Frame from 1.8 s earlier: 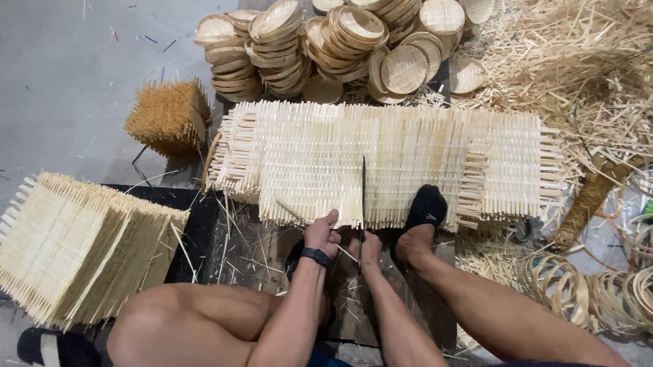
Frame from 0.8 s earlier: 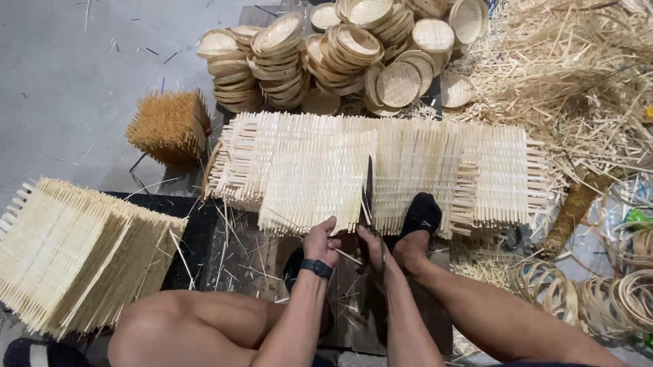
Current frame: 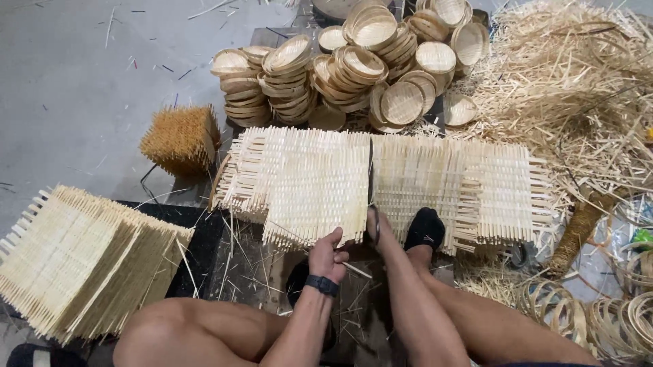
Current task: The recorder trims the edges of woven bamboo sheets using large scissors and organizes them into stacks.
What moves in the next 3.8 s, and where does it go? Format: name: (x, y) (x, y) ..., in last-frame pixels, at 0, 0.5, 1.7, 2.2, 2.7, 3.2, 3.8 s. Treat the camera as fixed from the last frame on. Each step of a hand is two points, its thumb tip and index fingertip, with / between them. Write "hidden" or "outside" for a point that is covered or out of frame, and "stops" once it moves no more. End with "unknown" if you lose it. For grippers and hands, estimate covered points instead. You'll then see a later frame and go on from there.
large black scissors: (371, 194) (368, 199) (350, 275) stops
square woven bamboo sheet: (318, 196) (317, 197) (429, 204) (407, 203) (402, 204) (402, 202) (374, 185)
woven bamboo sheet end with long fringe: (422, 192) (422, 192) hidden hidden hidden (415, 204) (385, 184)
left hand: (337, 229)/(339, 230) (332, 223)/(333, 225) (336, 238)/(335, 242) (368, 219)/(344, 214) (367, 227)/(342, 221) (367, 233)/(348, 225) (333, 222)/(333, 211)
right hand: (367, 213)/(364, 223) (365, 223)/(366, 232) (472, 218)/(470, 210) (441, 216)/(450, 220) (452, 237)/(490, 252) (436, 244)/(431, 234) (421, 230)/(427, 219)

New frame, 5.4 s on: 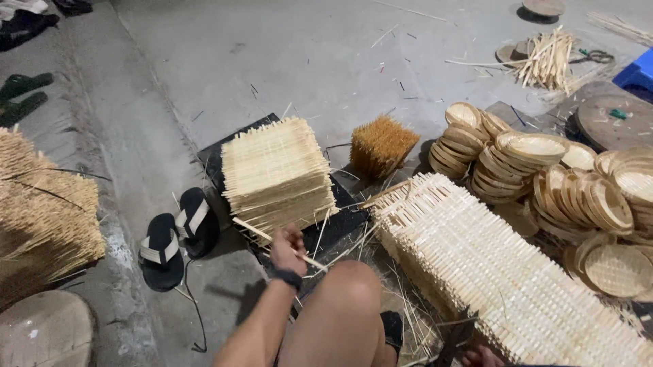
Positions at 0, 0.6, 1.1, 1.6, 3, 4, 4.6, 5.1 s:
large black scissors: (457, 342) outside outside outside outside stops
long woven bamboo sheet: (510, 280) (510, 280) (510, 280) (510, 280) (510, 280) (537, 256) stops
flat bamboo measuring strip: hidden (458, 301) (455, 347) (436, 349) (432, 314) outside outside outside
left hand: (278, 223)/(293, 223) (434, 296)/(436, 282) (463, 314)/(450, 300) (450, 337)/(450, 328) (383, 239)/(383, 253) (417, 225)/(407, 216) (415, 222)/(410, 217) (413, 222)/(413, 218)
right hand: (467, 352)/(466, 349) (448, 344)/(446, 340) outside outside (452, 354)/(454, 355) outside outside outside

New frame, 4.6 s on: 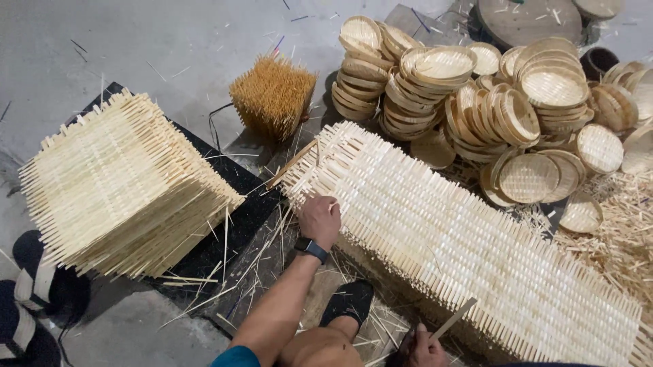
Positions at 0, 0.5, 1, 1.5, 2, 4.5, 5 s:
long woven bamboo sheet: (469, 255) (470, 249) (475, 252) (489, 256) (476, 253) (421, 215) (424, 221)
flat bamboo measuring strip: (451, 321) (447, 319) (438, 314) (437, 309) (454, 323) hidden hidden
left hand: (337, 204)/(330, 198) (334, 205)/(333, 201) (343, 205)/(339, 200) (366, 219)/(370, 220) (369, 208)/(369, 197) (342, 201)/(317, 183) (345, 201)/(314, 177)
right hand: (422, 324)/(414, 337) (419, 325)/(411, 338) (410, 322)/(403, 334) (410, 319)/(402, 329) (419, 322)/(409, 337) unknown

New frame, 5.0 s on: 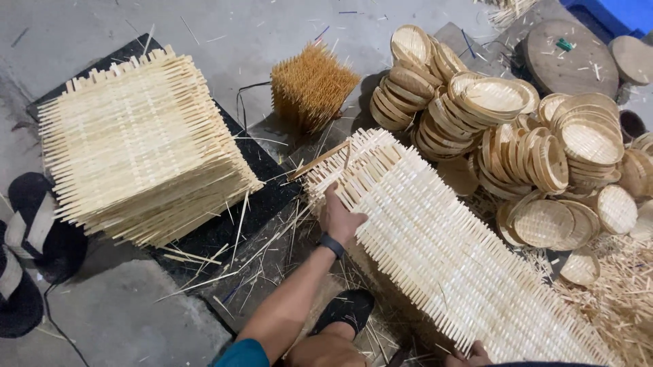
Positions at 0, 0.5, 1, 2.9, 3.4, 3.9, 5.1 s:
long woven bamboo sheet: (464, 263) (463, 268) (467, 273) (578, 310) (493, 277) (455, 268) (457, 272)
left hand: (364, 216)/(336, 184) (369, 220)/(354, 212) (364, 219)/(339, 203) (442, 275)/(447, 281) (372, 225)/(356, 226) (360, 228)/(332, 212) (364, 231)/(349, 232)

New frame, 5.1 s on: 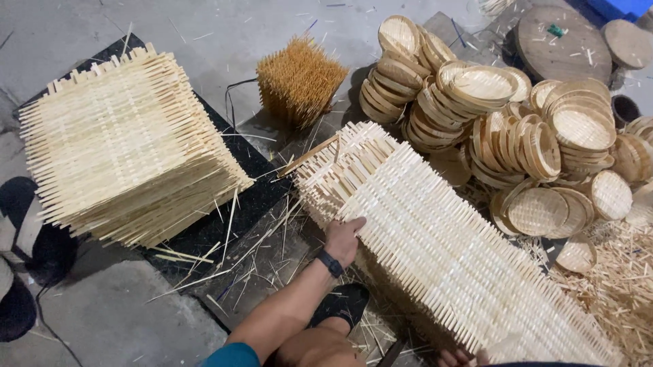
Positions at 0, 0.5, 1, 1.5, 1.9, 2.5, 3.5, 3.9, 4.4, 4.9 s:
large black scissors: (391, 354) (391, 354) (391, 354) outside outside (379, 360) (404, 319) (404, 319) (399, 317) (406, 317)
long woven bamboo sheet: (459, 260) (464, 264) (459, 259) (457, 264) (462, 262) (486, 278) (457, 265) (454, 266) (458, 269) (448, 255)
flat bamboo measuring strip: hidden (421, 263) (361, 217) (371, 225) (375, 216) (424, 201) (370, 224) (369, 225) (367, 229) (369, 221)
left hand: (363, 221)/(349, 223) (385, 234)/(385, 229) (378, 228)/(375, 221) (370, 217)/(367, 215) (372, 211)/(369, 207) (435, 195)/(405, 184) (367, 219)/(363, 217) (366, 219)/(363, 215) (367, 226)/(357, 223) (390, 236)/(386, 233)

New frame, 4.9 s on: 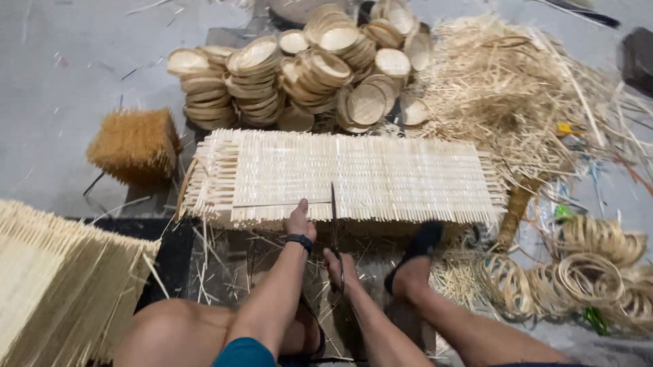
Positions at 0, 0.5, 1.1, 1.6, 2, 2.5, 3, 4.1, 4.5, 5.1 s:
large black scissors: (335, 240) (329, 222) (331, 211) (333, 203) (345, 197) (336, 184) (360, 177) (337, 171) (339, 166) (475, 147)
long woven bamboo sheet: (355, 178) (364, 173) (373, 175) (376, 178) (380, 181) (433, 180) stops
square woven bamboo sheet with fringe: hidden hidden hidden hidden hidden (282, 178) (283, 172) outside (41, 281) (5, 290)
flat bamboo measuring strip: (283, 205) (276, 204) (278, 207) (281, 210) (283, 211) (286, 204) (281, 196) (331, 129) (336, 128) (457, 101)
left hand: (303, 202)/(304, 202) (296, 198)/(299, 202) (299, 207)/(299, 208) (301, 210)/(301, 211) (304, 207)/(301, 208) (308, 202)/(306, 204) (302, 191)/(298, 194) outside (27, 323)/(24, 344) (269, 207)/(255, 187)
right hand: (326, 252)/(327, 268) (321, 237)/(325, 252) (323, 234)/(326, 241) (327, 235)/(330, 240) (338, 209)/(338, 226) (339, 208)/(337, 218) (343, 188)/(350, 209) (330, 190)/(332, 194) (333, 184)/(338, 178) (430, 165)/(432, 160)

